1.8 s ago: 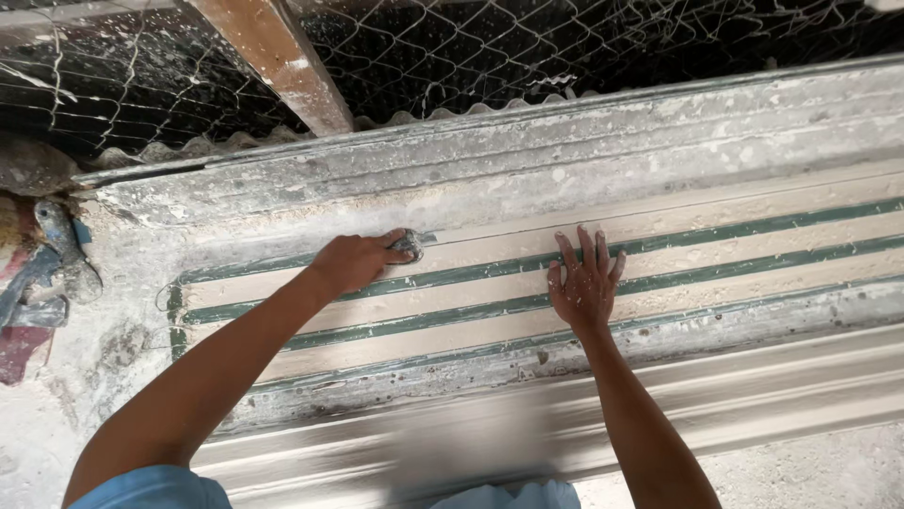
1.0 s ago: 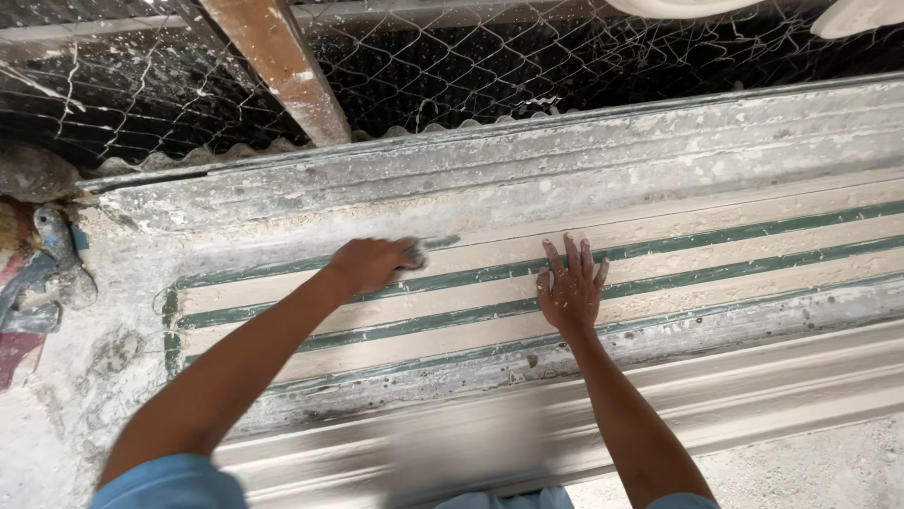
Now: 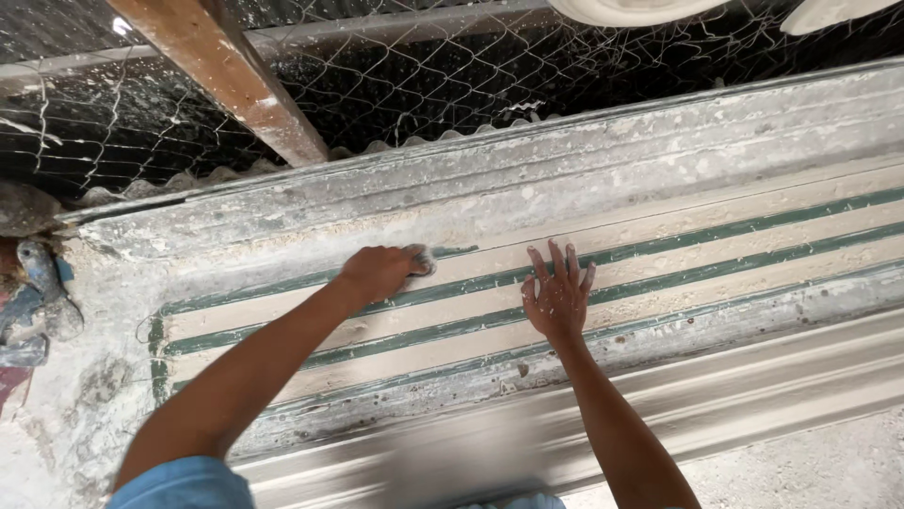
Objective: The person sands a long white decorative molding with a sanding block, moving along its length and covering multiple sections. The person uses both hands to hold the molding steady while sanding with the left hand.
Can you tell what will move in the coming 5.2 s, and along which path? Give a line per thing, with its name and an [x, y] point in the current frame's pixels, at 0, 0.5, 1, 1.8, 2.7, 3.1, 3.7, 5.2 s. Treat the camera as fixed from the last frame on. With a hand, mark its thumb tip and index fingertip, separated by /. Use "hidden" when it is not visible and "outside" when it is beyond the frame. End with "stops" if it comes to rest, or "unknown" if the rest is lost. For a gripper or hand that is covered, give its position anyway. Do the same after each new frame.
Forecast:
small metal scraper with dark handle: [412, 262] [411, 261] [334, 261] [184, 289] [400, 238] [353, 336] [278, 418] [569, 348]
left hand: [404, 282]/[428, 271] [404, 280]/[427, 270] [335, 267]/[352, 260] [207, 294]/[220, 285] [418, 241]/[428, 240] [347, 345]/[344, 336] [296, 428]/[289, 404] [562, 361]/[557, 352]
right hand: [531, 279]/[532, 250] [530, 279]/[532, 250] [533, 279]/[534, 250] [543, 280]/[543, 253] [537, 275]/[538, 248] [543, 268]/[543, 242] [523, 305]/[529, 269] [673, 318]/[651, 289]

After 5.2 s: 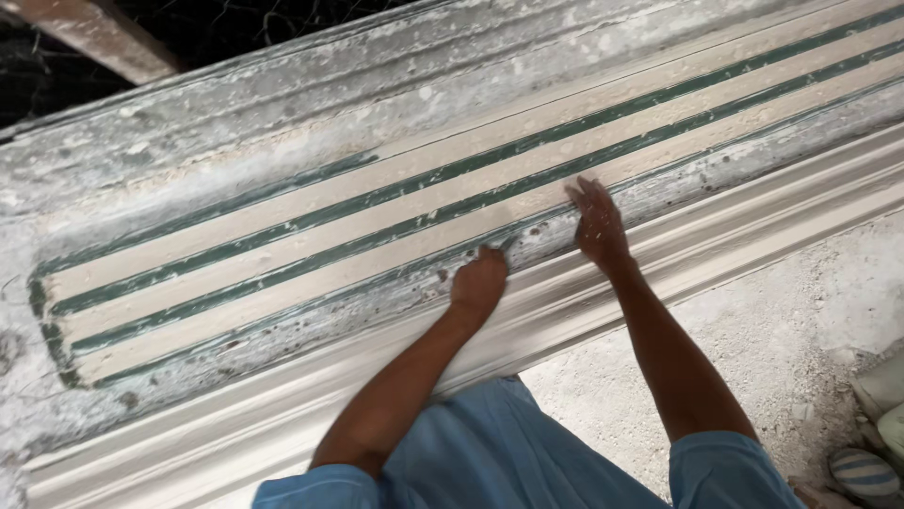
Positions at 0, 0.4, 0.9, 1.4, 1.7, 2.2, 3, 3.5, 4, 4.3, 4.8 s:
small metal scraper with dark handle: [499, 254] [558, 224] [489, 229] [473, 257] [423, 189] [374, 201] [359, 172] [351, 173] [359, 170] [397, 156] [409, 158]
left hand: [493, 268]/[488, 261] [557, 238]/[551, 227] [487, 249]/[486, 237] [468, 264]/[470, 258] [421, 204]/[418, 205] [365, 233]/[384, 202] [347, 197]/[371, 185] [345, 196]/[368, 188] [356, 192]/[382, 184] [382, 175]/[410, 174] [404, 177]/[423, 175]
right hand: [586, 204]/[563, 179] [618, 188]/[612, 174] [525, 211]/[521, 192] [475, 262]/[493, 215] [475, 253]/[476, 234] [463, 231]/[456, 218] [485, 180]/[493, 150] stops

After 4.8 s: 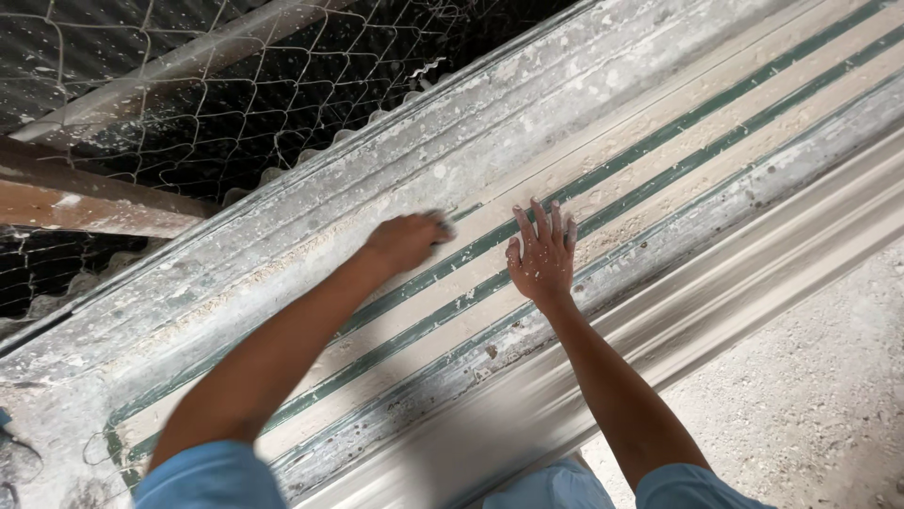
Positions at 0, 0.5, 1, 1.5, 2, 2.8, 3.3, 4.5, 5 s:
small metal scraper with dark handle: [432, 229] [444, 219] [464, 201] [481, 198] [462, 202] [371, 248] [415, 207] [475, 206] [476, 206]
left hand: [431, 250]/[450, 243] [444, 237]/[459, 222] [462, 220]/[481, 206] [474, 220]/[497, 209] [454, 222]/[480, 210] [383, 246]/[399, 228] [436, 222]/[434, 207] [477, 228]/[490, 210] [479, 222]/[494, 209]
right hand: [516, 238]/[519, 207] [514, 237]/[516, 206] [505, 247]/[508, 213] [599, 177]/[596, 146] stops

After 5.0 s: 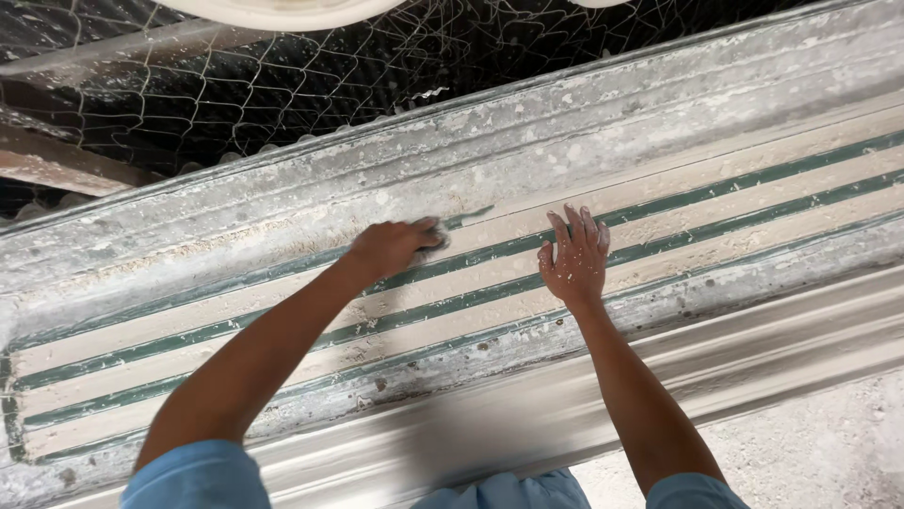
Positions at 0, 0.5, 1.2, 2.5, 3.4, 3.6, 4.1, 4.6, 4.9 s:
small metal scraper with dark handle: [424, 238] [454, 228] [436, 239] [522, 201] [429, 209] [496, 190] [492, 217] [523, 211] [550, 190]
left hand: [422, 253]/[442, 245] [456, 243]/[472, 235] [432, 260]/[459, 235] [519, 217]/[545, 209] [430, 221]/[450, 211] [505, 207]/[519, 196] [457, 235]/[507, 225] [517, 223]/[544, 218] [544, 203]/[569, 204]
right hand: [548, 244]/[553, 214] [543, 242]/[552, 216] [649, 212]/[645, 207] [644, 218]/[641, 192] stops

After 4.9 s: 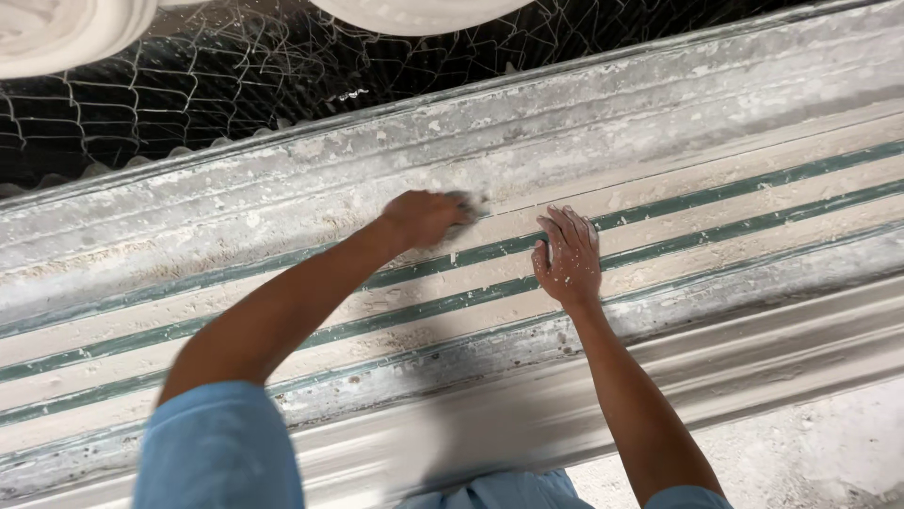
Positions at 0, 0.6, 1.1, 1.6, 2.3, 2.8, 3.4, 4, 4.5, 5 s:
small metal scraper with dark handle: [452, 209] [482, 201] [504, 201] [461, 216] [524, 195] [528, 195] [320, 238] [441, 200] [546, 175] [508, 209]
left hand: [444, 224]/[472, 224] [499, 217]/[481, 222] [507, 215]/[510, 213] [447, 234]/[479, 233] [511, 210]/[543, 205] [525, 207]/[551, 199] [328, 244]/[342, 230] [437, 217]/[456, 208] [541, 191]/[558, 181] [500, 224]/[535, 217]
right hand: [543, 242]/[543, 221] [543, 242]/[546, 220] [543, 242]/[549, 225] [532, 243]/[545, 227] [644, 205]/[642, 191] [641, 208]/[645, 184] [649, 218]/[658, 191] stops

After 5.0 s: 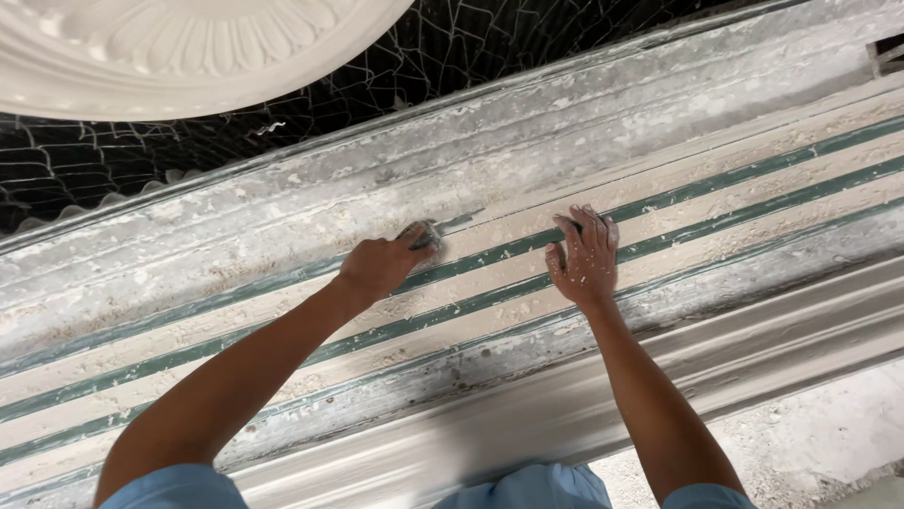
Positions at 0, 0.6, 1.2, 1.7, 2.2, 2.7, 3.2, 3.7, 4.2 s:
small metal scraper with dark handle: [412, 240] [438, 229] [486, 207] [490, 202] [317, 246] [423, 204] [387, 235] [451, 223] [466, 210]
left hand: [405, 257]/[442, 246] [431, 246]/[456, 247] [469, 221]/[500, 221] [480, 218]/[509, 210] [345, 250]/[350, 241] [430, 217]/[443, 188] [369, 249]/[406, 229] [436, 231]/[469, 216] [446, 224]/[475, 205]
right hand: [554, 243]/[560, 217] [551, 244]/[557, 217] [550, 243]/[555, 217] [544, 243]/[550, 216] [532, 248]/[542, 217] [537, 249]/[539, 215] [547, 246]/[550, 215] [547, 244]/[550, 215] [641, 219]/[642, 190]

